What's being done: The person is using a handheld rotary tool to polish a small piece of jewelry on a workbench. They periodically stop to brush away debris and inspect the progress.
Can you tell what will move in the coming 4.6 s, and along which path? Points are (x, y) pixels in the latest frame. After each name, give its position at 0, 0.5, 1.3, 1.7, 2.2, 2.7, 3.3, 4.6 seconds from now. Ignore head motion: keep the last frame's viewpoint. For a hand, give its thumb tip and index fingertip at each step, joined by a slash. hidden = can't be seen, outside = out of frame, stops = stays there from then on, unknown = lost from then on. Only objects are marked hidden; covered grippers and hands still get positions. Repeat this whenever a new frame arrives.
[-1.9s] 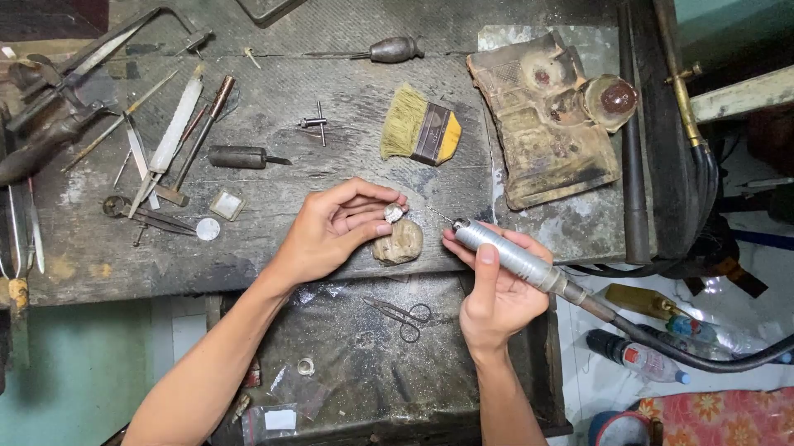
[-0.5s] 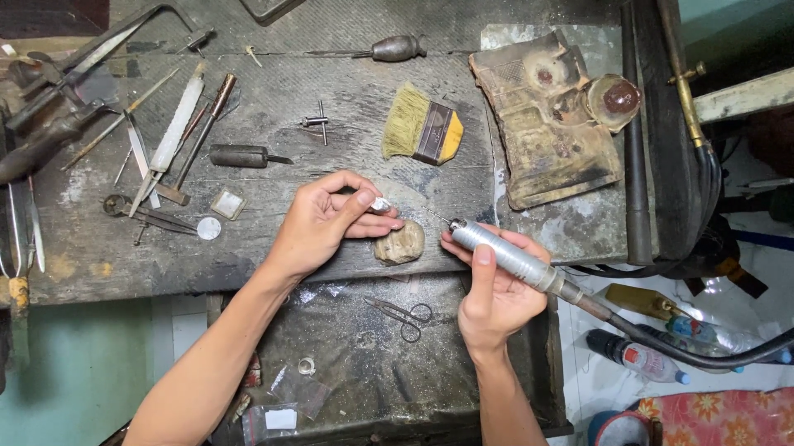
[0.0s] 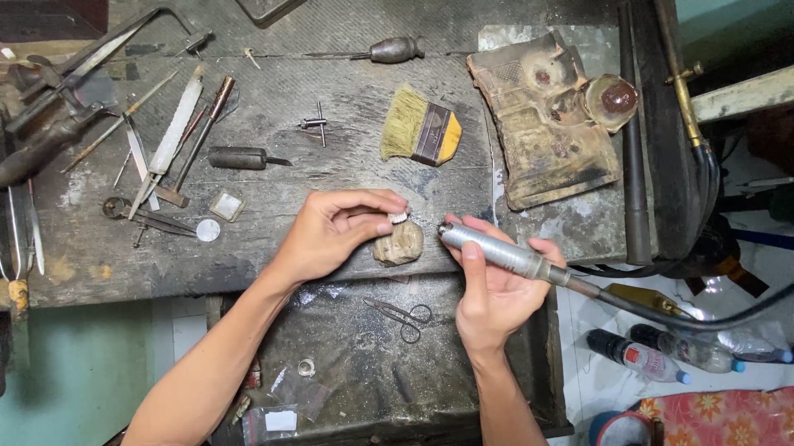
silver ring: (398, 217) (401, 222) (402, 222) (401, 224) (401, 224) (401, 222) (397, 219) (373, 208)
silver rotary tool handpiece: (496, 251) (493, 257) (494, 244) (495, 243) (493, 243) (545, 242) (583, 137) (566, 157)
left hand: (392, 227)/(402, 207) (396, 228)/(406, 216) (396, 230)/(401, 227) (398, 228)/(399, 231) (398, 227)/(399, 230) (394, 228)/(402, 225) (388, 232)/(397, 212) (371, 209)/(377, 193)
right hand: (465, 244)/(527, 236) (479, 252)/(519, 253) (460, 236)/(486, 226) (457, 236)/(479, 222) (455, 237)/(478, 223) (523, 223)/(550, 216) (601, 154)/(595, 151) (436, 151)/(464, 114)

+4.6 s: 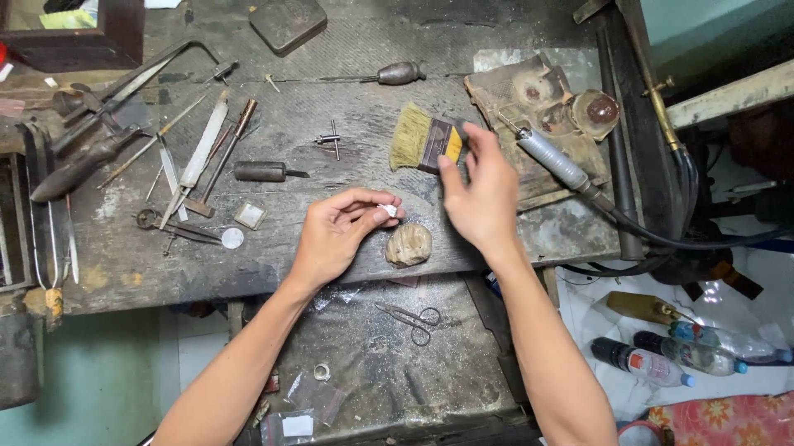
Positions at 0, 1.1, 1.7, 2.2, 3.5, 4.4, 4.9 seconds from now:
yellow-handled brush: (427, 141) (451, 223) (453, 264) (468, 191) (514, 202) (476, 167) (460, 267)
left hand: (387, 211)/(391, 197) (370, 342)/(400, 340) (345, 331)/(398, 335) (350, 329)/(397, 334) (338, 335)/(389, 334) (339, 330)/(387, 328) (336, 333)/(387, 336)
right hand: (442, 160)/(467, 126) (468, 230)/(440, 223) (483, 287)/(431, 269) (509, 219)/(450, 192) (537, 214)/(513, 191) (501, 192)/(490, 163) (509, 269)/(455, 258)

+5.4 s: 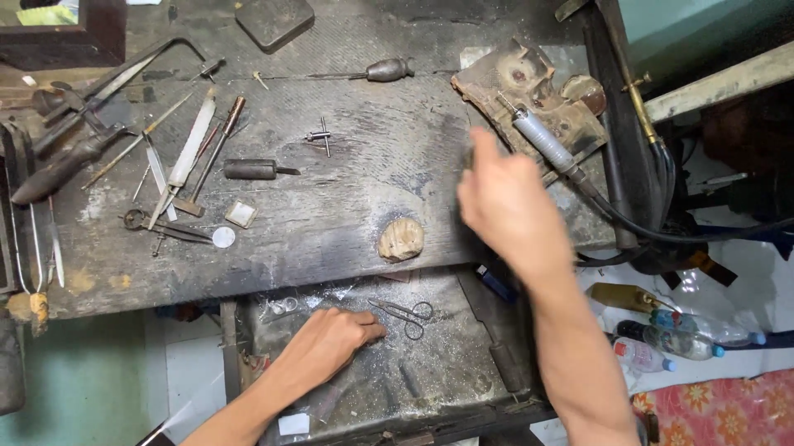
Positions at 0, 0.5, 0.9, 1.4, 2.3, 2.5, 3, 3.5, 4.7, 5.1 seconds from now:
yellow-handled brush: hidden hidden hidden (330, 221) (330, 287) (298, 217) (304, 263) (401, 314) (385, 251) (386, 251)
left hand: (336, 324)/(378, 326) (335, 327)/(372, 324) (327, 323)/(369, 324) (340, 323)/(361, 334) (363, 334)/(363, 345) (345, 330)/(353, 343) (360, 332)/(357, 344) (371, 343)/(380, 348) (338, 348)/(377, 341) (339, 345)/(382, 339)
right hand: (472, 172)/(469, 137) (387, 189)/(371, 161) (393, 207)/(349, 181) (375, 243)/(349, 229) (377, 284)/(359, 294) (341, 226)/(300, 209) (346, 276)/(297, 265) (436, 329)/(410, 300) (407, 246)/(388, 247) (419, 252)/(372, 255)

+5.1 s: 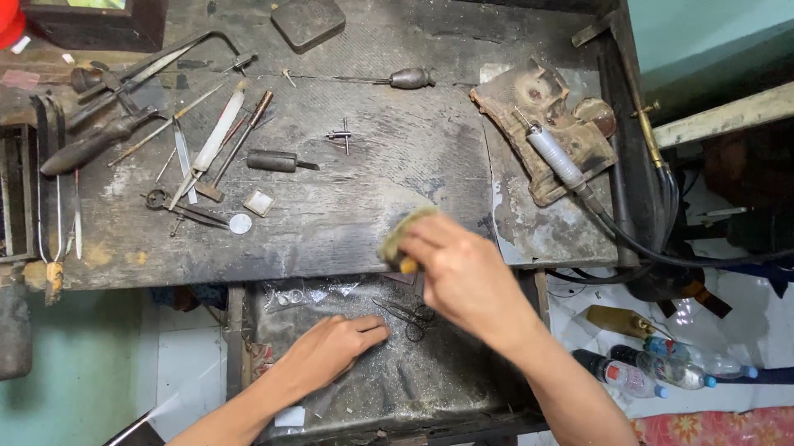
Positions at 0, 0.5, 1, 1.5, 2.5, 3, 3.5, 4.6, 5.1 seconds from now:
silver ring: hidden hidden hidden hidden hidden hidden hidden (389, 316) (405, 206)
yellow-handled brush: (401, 245) (457, 250) (396, 276) (376, 187) (347, 221) (333, 238) (349, 250) (425, 314) (432, 128)
left hand: (342, 339)/(384, 336) (325, 333)/(386, 326) (350, 337)/(378, 336) (341, 333)/(361, 339) (335, 331)/(366, 337) (355, 343)/(367, 344) (342, 334)/(380, 330) (386, 341)/(394, 320) (406, 218)/(402, 207)
right hand: (432, 249)/(387, 249) (486, 279)/(452, 258) (432, 303)/(405, 276) (380, 206)/(362, 195) (412, 195)/(401, 157) (397, 260)/(356, 244) (407, 260)/(348, 253) (425, 332)/(428, 316) (451, 172)/(477, 135)

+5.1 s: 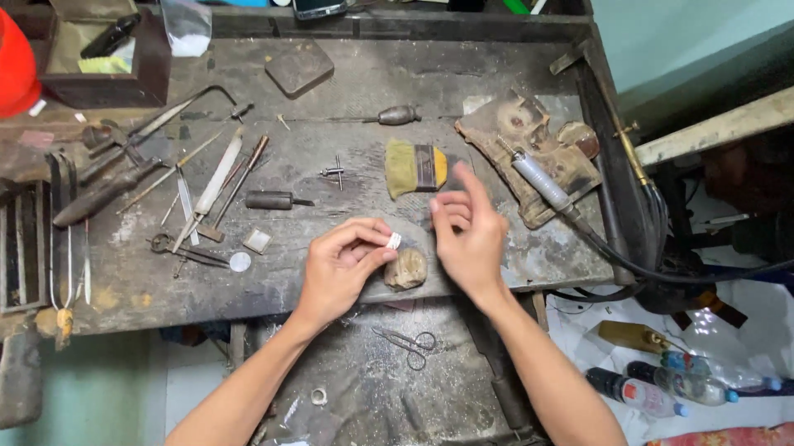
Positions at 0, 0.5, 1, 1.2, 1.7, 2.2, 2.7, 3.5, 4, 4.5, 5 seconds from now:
silver ring: (393, 240) (406, 261) (409, 269) (409, 271) (409, 273) (409, 273) (405, 270) (405, 272) (406, 271) (404, 275) (387, 261)
left hand: (395, 252)/(391, 242) (398, 259)/(405, 247) (402, 272)/(410, 252) (403, 271)/(410, 253) (403, 271)/(410, 256) (406, 276)/(413, 259) (408, 279)/(404, 263) (402, 269)/(400, 261) (399, 268)/(401, 259) (406, 275)/(406, 266) (402, 271)/(404, 267)
right hand: (438, 205)/(460, 169) (405, 266)/(414, 258) (406, 274)/(419, 260) (405, 275)/(417, 262) (406, 276)/(419, 267) (407, 275)/(420, 269) (407, 270)/(416, 262) (408, 269)/(415, 267) (409, 268)/(415, 268) (406, 272)/(413, 266) (464, 230)/(466, 221)

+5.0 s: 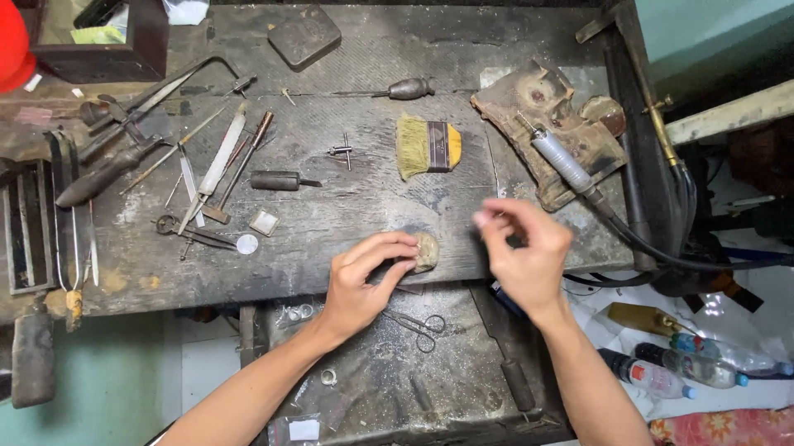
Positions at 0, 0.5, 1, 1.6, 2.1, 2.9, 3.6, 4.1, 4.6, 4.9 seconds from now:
silver ring: (399, 246) (382, 232) (382, 232) (382, 232) (382, 232) (382, 232) (396, 229) (414, 219) (421, 228) (423, 230)
silver rotary tool handpiece: (562, 161) (559, 156) (563, 156) (572, 282) (547, 289) (528, 251) (521, 233) stops
white wax candle stick: (223, 151) (223, 151) (223, 151) (247, 145) (419, 256) (325, 192) (234, 165) stops
left hand: (415, 258)/(417, 254) (357, 227)/(353, 264) (253, 190)/(255, 160) (236, 194)/(239, 184) (420, 309)/(420, 306) (332, 243)/(328, 230) (399, 235)/(405, 225) (420, 233)/(416, 188) (420, 239)/(428, 215) (420, 236)/(429, 212)
right hand: (480, 215)/(483, 206) (534, 180)/(549, 165) (546, 151)/(556, 140) (556, 276)/(583, 285) (525, 289)/(550, 270) (511, 251)/(540, 239) (509, 230)/(537, 221) stops

